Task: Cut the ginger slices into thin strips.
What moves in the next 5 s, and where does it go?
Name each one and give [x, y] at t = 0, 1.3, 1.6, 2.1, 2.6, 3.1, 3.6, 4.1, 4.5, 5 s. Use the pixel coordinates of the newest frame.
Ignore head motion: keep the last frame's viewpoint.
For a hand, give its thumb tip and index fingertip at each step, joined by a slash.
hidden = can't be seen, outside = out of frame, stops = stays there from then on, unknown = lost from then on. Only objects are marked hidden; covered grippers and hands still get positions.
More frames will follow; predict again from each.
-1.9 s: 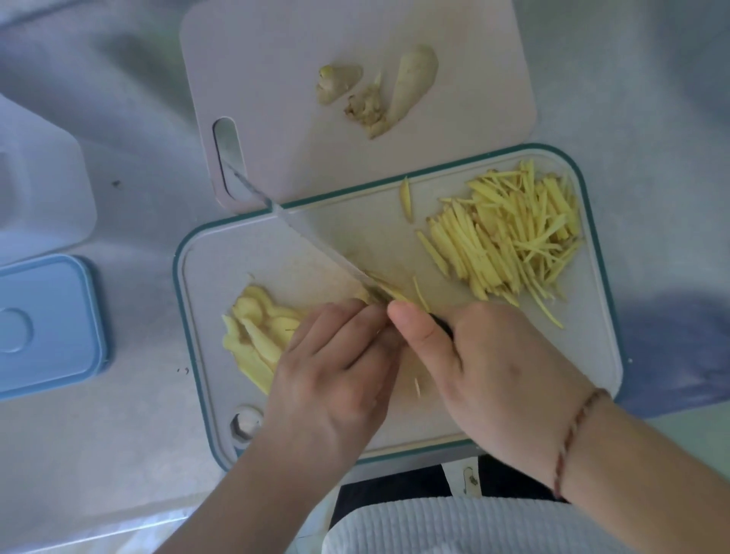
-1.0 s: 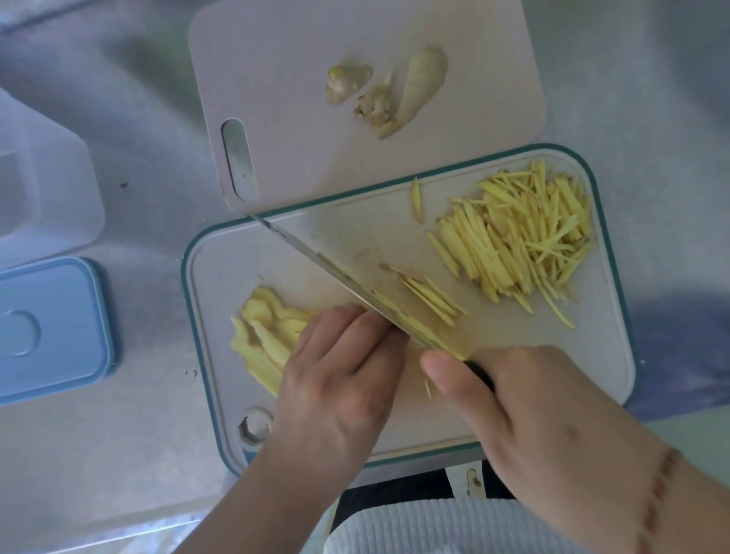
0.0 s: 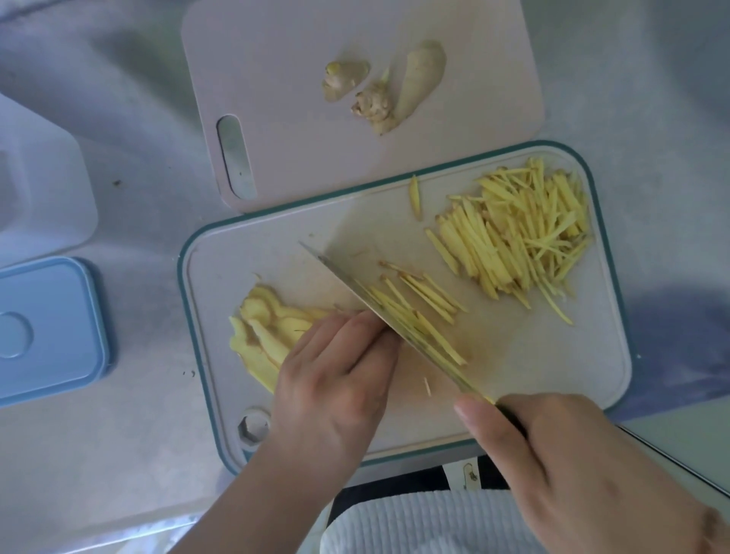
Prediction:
cleaver with black handle: [420, 343] [390, 326] [359, 280] [405, 322] [413, 308] [389, 314] [409, 342] [414, 353] [431, 325] [457, 304]
small bunch of ginger strips: [416, 311] [414, 309] [414, 294] [418, 293] [424, 312] [423, 302] [425, 306] [421, 309] [401, 316] [468, 259]
left hand: [369, 326]/[383, 329] [381, 335]/[388, 340] [387, 328]/[387, 339] [388, 334]/[390, 340] [392, 333]/[393, 338] [387, 336]/[392, 338] [387, 338]/[391, 343] [385, 342]/[386, 355] [340, 338]/[342, 339] [337, 346]/[341, 343]
right hand: [474, 417]/[502, 466] [437, 396]/[496, 460] [407, 331]/[466, 402] [476, 392]/[519, 439] [478, 348]/[557, 431] [437, 365]/[515, 438] [466, 412]/[532, 474] [470, 436]/[521, 490] [496, 397]/[550, 461] [515, 340]/[562, 409]

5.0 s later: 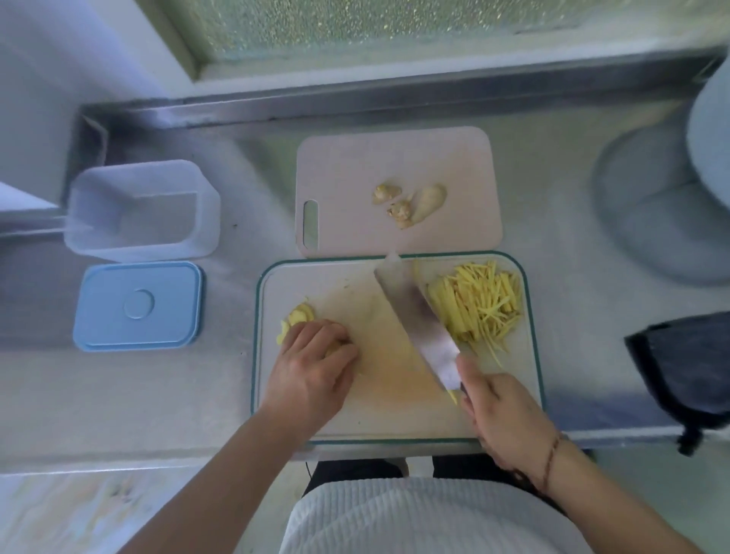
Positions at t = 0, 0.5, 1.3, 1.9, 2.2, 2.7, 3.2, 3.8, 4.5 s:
cleaver with black handle: [427, 334] [436, 334] [429, 358] [450, 315] [433, 308] [427, 320] [429, 328] stops
small bunch of ginger strips: [443, 314] [441, 307] [438, 297] [425, 319] stops
small stack of ginger slices: hidden hidden hidden hidden hidden [314, 342] [381, 345] stops
left hand: [348, 352]/[350, 353] [287, 337]/[296, 327] [452, 308]/[431, 298] [269, 273]/[280, 261] [310, 345]/[316, 328] [324, 349]/[321, 340] [373, 352]/[387, 337] [305, 334]/[311, 314] [364, 327]/[366, 312]
right hand: [454, 356]/[481, 411] [461, 346]/[495, 401] [439, 388]/[477, 356] [484, 342]/[514, 398] [470, 337]/[494, 397] [459, 348]/[490, 405] [464, 353]/[496, 412] [466, 348]/[498, 405] [463, 351]/[494, 412]

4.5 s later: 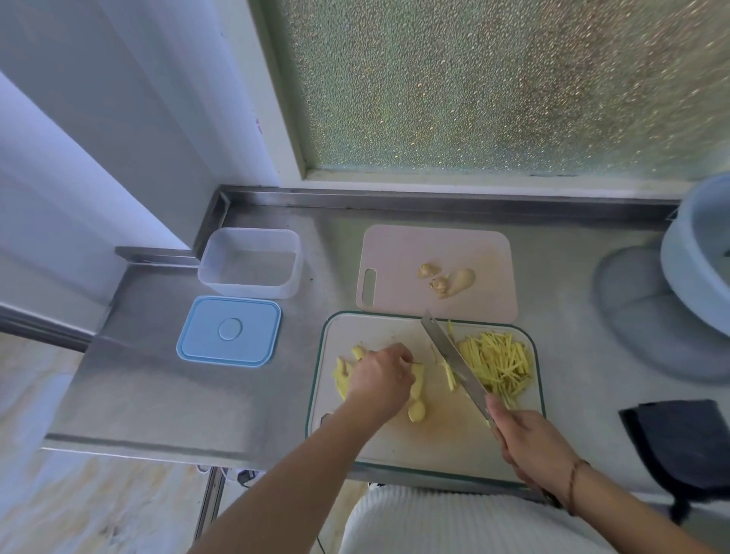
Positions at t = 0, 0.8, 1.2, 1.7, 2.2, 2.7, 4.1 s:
long flat ginger slice: hidden [366, 364] [369, 351] [373, 335] [375, 345] [377, 355] [365, 344]
left hand: [404, 370]/[407, 359] [414, 444]/[415, 427] [348, 351]/[356, 343] [391, 377]/[392, 358] [396, 355]/[398, 355] [374, 337]/[380, 331] [351, 346]/[358, 350]

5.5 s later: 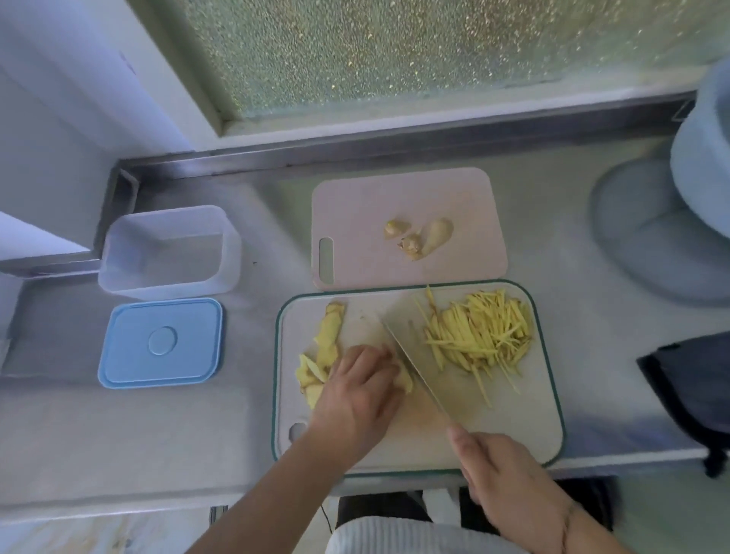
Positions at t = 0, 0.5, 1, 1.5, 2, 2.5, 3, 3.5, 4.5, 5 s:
cleaver with black handle: [424, 383] [413, 364] [400, 343] [403, 363] [393, 351] [401, 362] [409, 384] [402, 375] [395, 363] [395, 366]

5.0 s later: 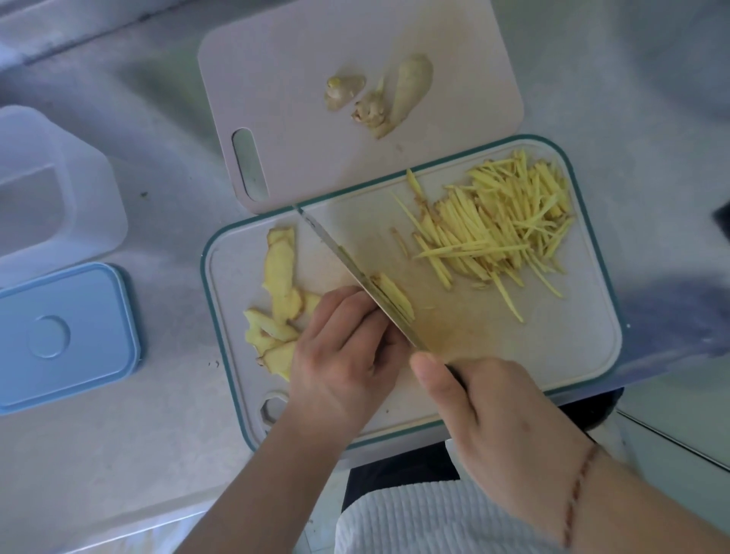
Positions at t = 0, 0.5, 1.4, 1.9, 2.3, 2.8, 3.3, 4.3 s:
cleaver with black handle: [382, 303] [369, 295] [357, 292] [356, 293] [346, 270] [457, 289] [463, 304] [435, 322]
few short ginger slices: [278, 359] [278, 359] [278, 359] [278, 359] [278, 359] [278, 359] [305, 367] [317, 348]
left hand: [376, 306]/[379, 309] [375, 307]/[377, 312] [373, 310]/[374, 327] [363, 313]/[368, 339] [373, 317]/[376, 323] [255, 342]/[258, 318] [298, 368]/[287, 343] [244, 357]/[222, 346]
right hand: [420, 351]/[469, 424] [401, 352]/[451, 415] [393, 353]/[448, 412] [396, 355]/[451, 419] [383, 317]/[439, 384] [499, 311]/[539, 384] [523, 328]/[600, 417] [488, 336]/[565, 409]

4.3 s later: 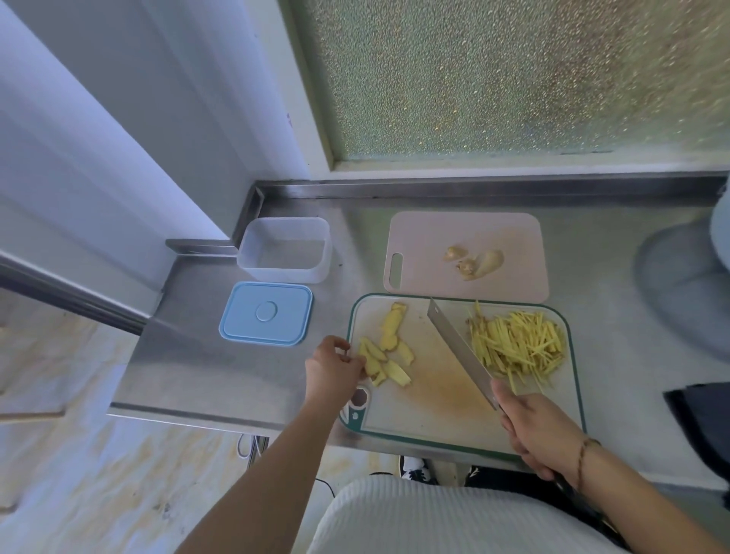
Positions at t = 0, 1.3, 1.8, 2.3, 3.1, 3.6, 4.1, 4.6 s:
cleaver with black handle: [468, 362] [467, 360] [470, 361] [479, 365] [470, 362] [467, 364] [461, 369] [460, 376]
few short ginger slices: [395, 372] [401, 380] [412, 378] [445, 354] [443, 359] [447, 367] [446, 364] [445, 361]
left hand: [356, 358]/[348, 348] [391, 369]/[392, 363] [411, 380]/[414, 373] [428, 357]/[432, 353] [431, 364]/[435, 342] [444, 371]/[445, 366] [443, 365]/[446, 360] [441, 363]/[441, 358]
right hand: [491, 378]/[520, 428] [491, 375]/[521, 427] [494, 380]/[523, 432] [499, 387]/[520, 440] [492, 386]/[514, 436] [488, 388]/[510, 438] [483, 392]/[501, 452] [477, 401]/[482, 451]

